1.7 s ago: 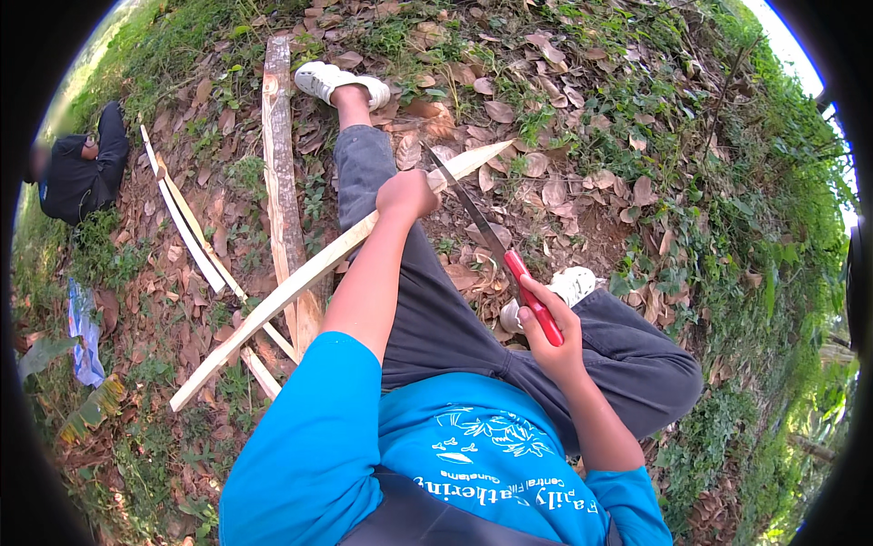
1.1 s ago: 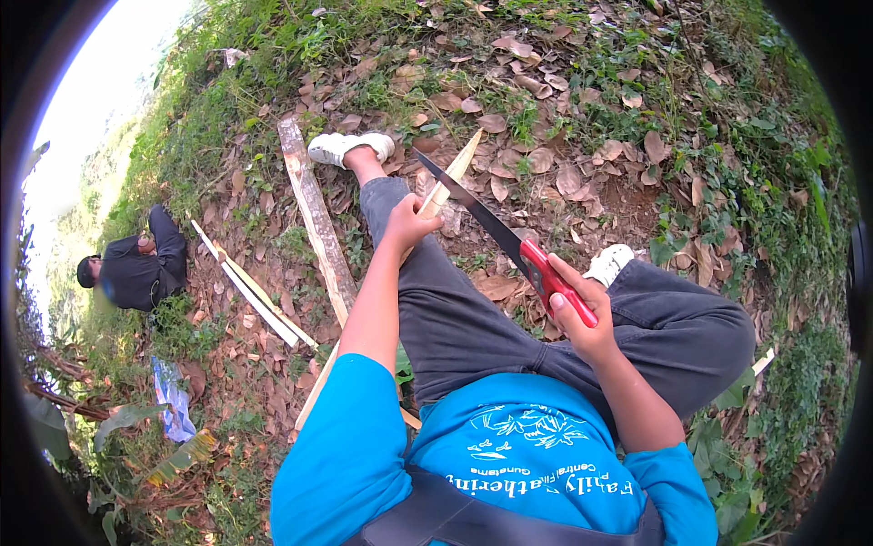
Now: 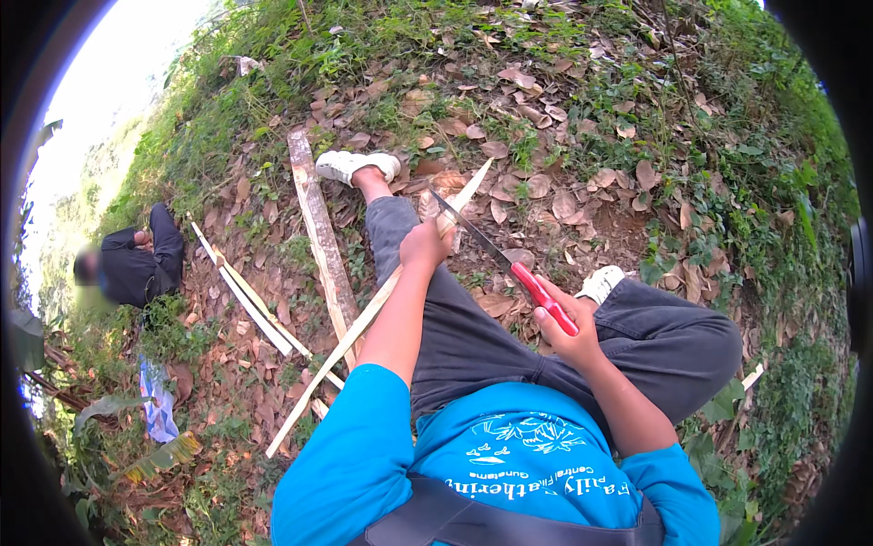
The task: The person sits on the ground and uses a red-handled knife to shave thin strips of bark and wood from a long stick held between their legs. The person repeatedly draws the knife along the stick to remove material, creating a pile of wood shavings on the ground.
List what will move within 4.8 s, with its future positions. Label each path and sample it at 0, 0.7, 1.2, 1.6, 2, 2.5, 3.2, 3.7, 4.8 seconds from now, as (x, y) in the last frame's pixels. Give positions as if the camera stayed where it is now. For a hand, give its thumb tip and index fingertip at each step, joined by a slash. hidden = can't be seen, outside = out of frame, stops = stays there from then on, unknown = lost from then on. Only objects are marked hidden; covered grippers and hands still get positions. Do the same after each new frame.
red-handled saw-like knife: (513, 266) (506, 272) (520, 290) (442, 226) (464, 251) (485, 266) (502, 290) (514, 269) (451, 220)
long pointed wooden stick: (378, 302) (376, 297) (375, 299) (385, 297) (374, 298) (373, 301) (361, 308) (369, 324) (387, 305)
left hand: (452, 231)/(430, 231) (457, 235)/(435, 232) (451, 237)/(436, 230) (444, 233)/(433, 234) (446, 245)/(435, 240) (451, 244)/(436, 236) (448, 238)/(428, 231) (457, 239)/(443, 232) (460, 242)/(449, 241)
right hand: (535, 314)/(536, 278) (528, 320)/(530, 282) (546, 347)/(545, 296) (461, 268)/(458, 230) (491, 306)/(487, 263) (510, 320)/(508, 274) (529, 347)/(526, 296) (545, 323)/(541, 274) (473, 260)/(471, 225)

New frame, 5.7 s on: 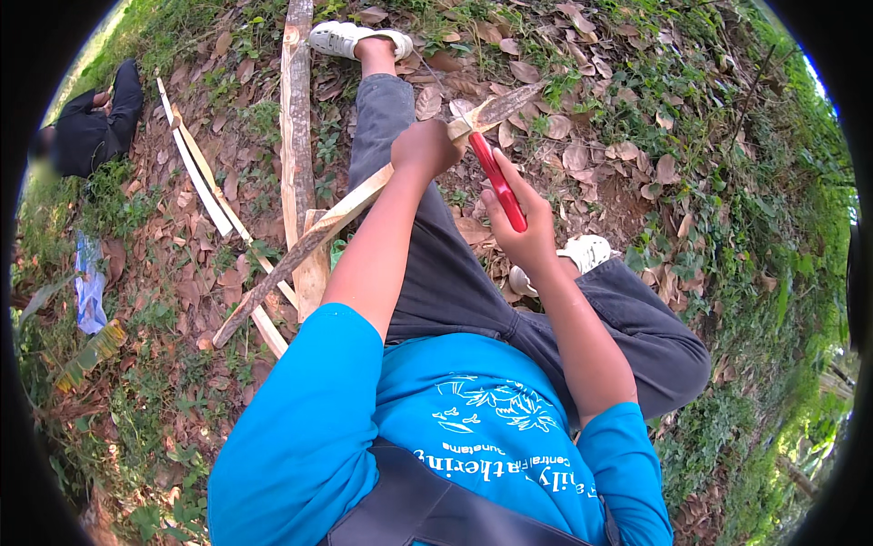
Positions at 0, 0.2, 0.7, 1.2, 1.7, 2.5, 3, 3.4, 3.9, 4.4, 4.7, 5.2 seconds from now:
red-handled saw-like knife: (475, 138) (500, 181) (551, 210) (534, 198) (492, 151) (559, 232) (473, 123) (484, 136) (485, 134) (479, 129) (491, 138) (494, 152)
long pointed wooden stick: (355, 201) (354, 199) (360, 196) (361, 202) (357, 193) (358, 197) (362, 194) (338, 199) (386, 175) (356, 183) (350, 175) (323, 173)
left hand: (457, 147)/(440, 144) (457, 144)/(436, 139) (456, 142)/(435, 134) (465, 148)/(447, 145) (459, 145)/(441, 139) (458, 144)/(440, 137) (462, 153)/(444, 148) (468, 166)/(457, 164) (415, 178)/(394, 131) (309, 241)/(292, 218) (296, 236)/(261, 243) (225, 180)/(248, 182)
right hand: (487, 195)/(496, 153) (512, 239)/(524, 193) (570, 279)/(581, 229) (550, 258)/(560, 204) (498, 211)/(512, 165) (577, 307)/(588, 247) (485, 179)/(495, 138) (487, 194)/(505, 150) (493, 193)/(511, 152) (480, 184)/(497, 144) (488, 189)/(505, 150) (495, 188)/(506, 161)

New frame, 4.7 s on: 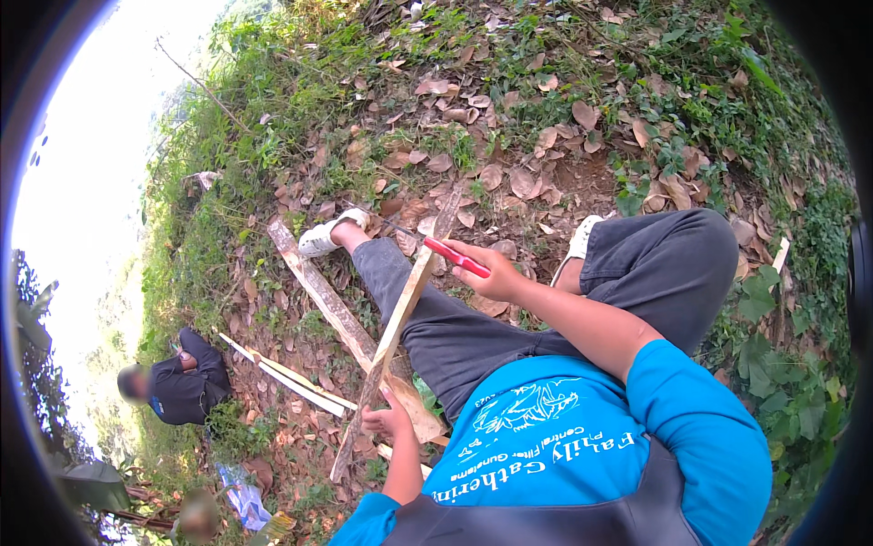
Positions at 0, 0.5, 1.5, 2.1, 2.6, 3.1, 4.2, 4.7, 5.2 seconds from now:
red-handled saw-like knife: (428, 243) (447, 245) (453, 236) (440, 247) (433, 257) (431, 268) (424, 263) (422, 275) (445, 283)
long pointed wooden stick: (396, 325) (373, 335) (376, 351) (383, 342) (390, 331) (405, 270) (407, 267) (392, 348) (397, 346)
left hand: (385, 387)/(365, 405) (310, 376)/(329, 370) (325, 404)/(338, 390) (341, 404)/(353, 390) (336, 390)/(346, 401) (419, 270)/(399, 265) (422, 272)/(410, 268) (430, 269)/(417, 273) (431, 270)/(418, 273)
right hand: (455, 273)/(444, 241) (468, 265)/(462, 242) (474, 245)/(462, 231) (466, 266)/(452, 254) (460, 281)/(444, 265) (468, 298)/(449, 275) (466, 293)/(443, 267) (464, 306)/(439, 282) (485, 314)/(460, 289)

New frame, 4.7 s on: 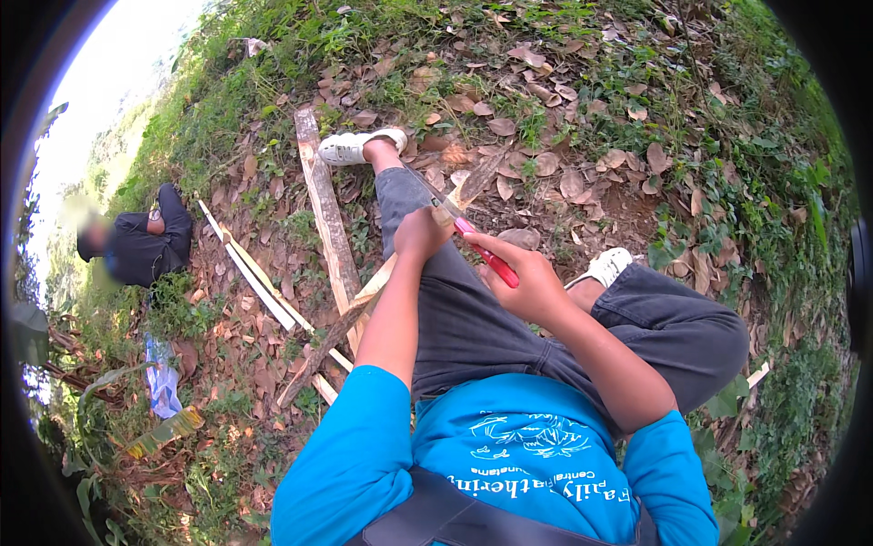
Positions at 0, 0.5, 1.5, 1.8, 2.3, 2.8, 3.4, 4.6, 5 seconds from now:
red-handled saw-like knife: (460, 222) (486, 242) (494, 251) (473, 230) (481, 242) (467, 226) (438, 214) (481, 234) (500, 239)
long pointed wooden stick: (378, 283) (383, 283) (357, 301) (366, 292) (435, 212) (377, 283) (375, 284) (368, 302) (391, 282)
right hand: (488, 274)/(473, 238) (512, 293)/(499, 256) (518, 295)/(503, 266) (504, 303)/(490, 260) (506, 292)/(494, 258) (484, 276)/(473, 241) (460, 255)/(448, 226) (511, 289)/(497, 253) (527, 291)/(517, 259)

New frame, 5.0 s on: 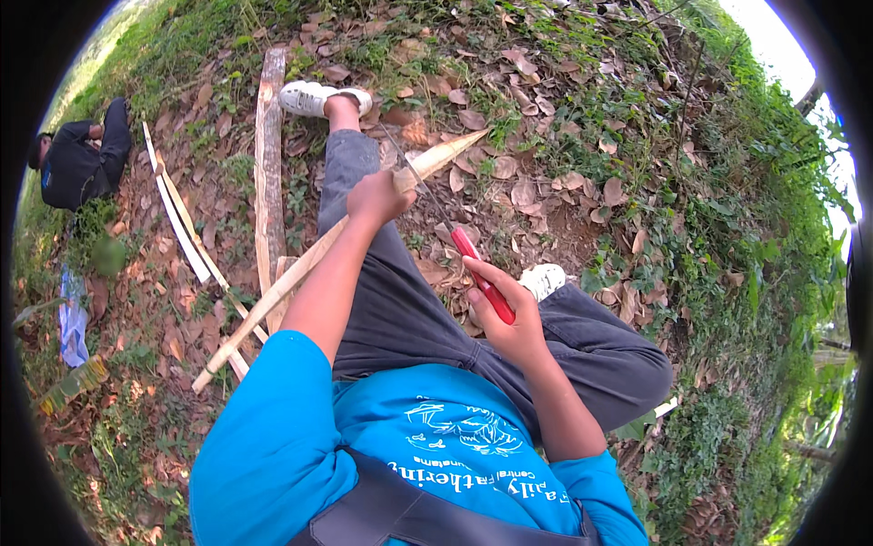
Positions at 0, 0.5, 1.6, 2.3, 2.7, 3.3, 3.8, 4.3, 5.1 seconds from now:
red-handled saw-like knife: (457, 233) (421, 173) (424, 206) (464, 230) (393, 164) (475, 251) (430, 206) (455, 236) (428, 211)
long pointed wooden stick: (321, 250) (320, 248) (313, 249) (324, 249) (323, 248) (328, 242) (321, 247) (291, 267) (262, 306)
left hand: (412, 193)/(392, 187) (411, 192)/(397, 185) (405, 185)/(391, 181) (405, 191)/(392, 186) (404, 196)/(393, 192) (409, 193)/(391, 185) (403, 194)/(386, 188) (404, 195)/(385, 200) (393, 198)/(383, 191)
right hand: (473, 292)/(471, 257) (439, 213)/(435, 187) (444, 250)/(436, 223) (494, 282)/(481, 251) (407, 201)/(402, 181) (497, 308)/(486, 282) (447, 255)/(439, 233) (479, 293)/(468, 270) (447, 262)/(438, 240)

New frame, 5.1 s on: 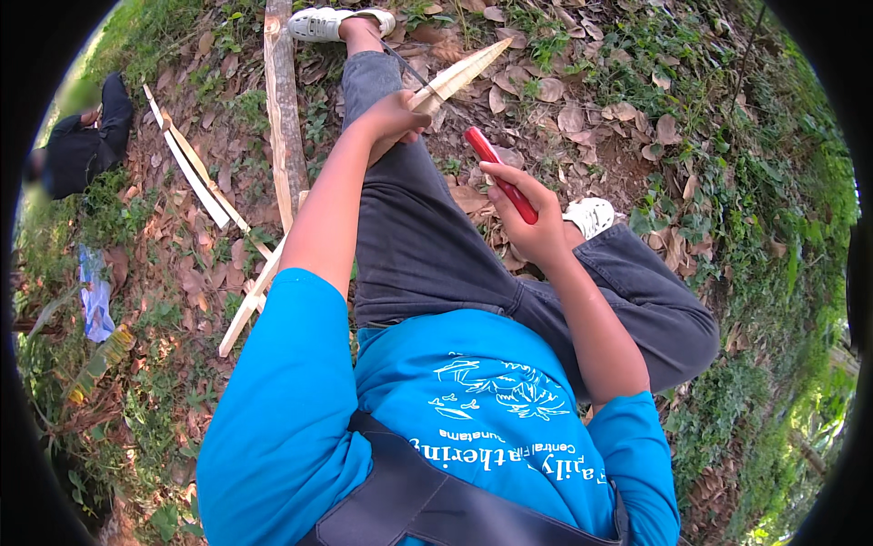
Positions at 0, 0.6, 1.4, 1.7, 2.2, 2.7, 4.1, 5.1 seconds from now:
red-handled saw-like knife: (471, 134) (492, 158) (458, 124) (446, 113) (483, 153) (478, 143) (444, 122) (466, 155)
long pointed wooden stick: (284, 246) (332, 178) (295, 215) (327, 177) (327, 182) (415, 103) (317, 197) (337, 171)
left hand: (427, 119)/(415, 112) (426, 114)/(405, 108) (428, 115)/(418, 116) (422, 117)/(402, 109) (424, 117)/(405, 113) (423, 125)/(417, 127) (431, 130)/(416, 130) (426, 117)/(406, 112)
right hand: (493, 193)/(482, 167) (516, 225)/(505, 196) (481, 181)/(469, 156) (473, 173)/(460, 147) (504, 212)/(492, 188) (505, 208)/(492, 184) (464, 175)/(453, 158) (482, 225)/(472, 201)

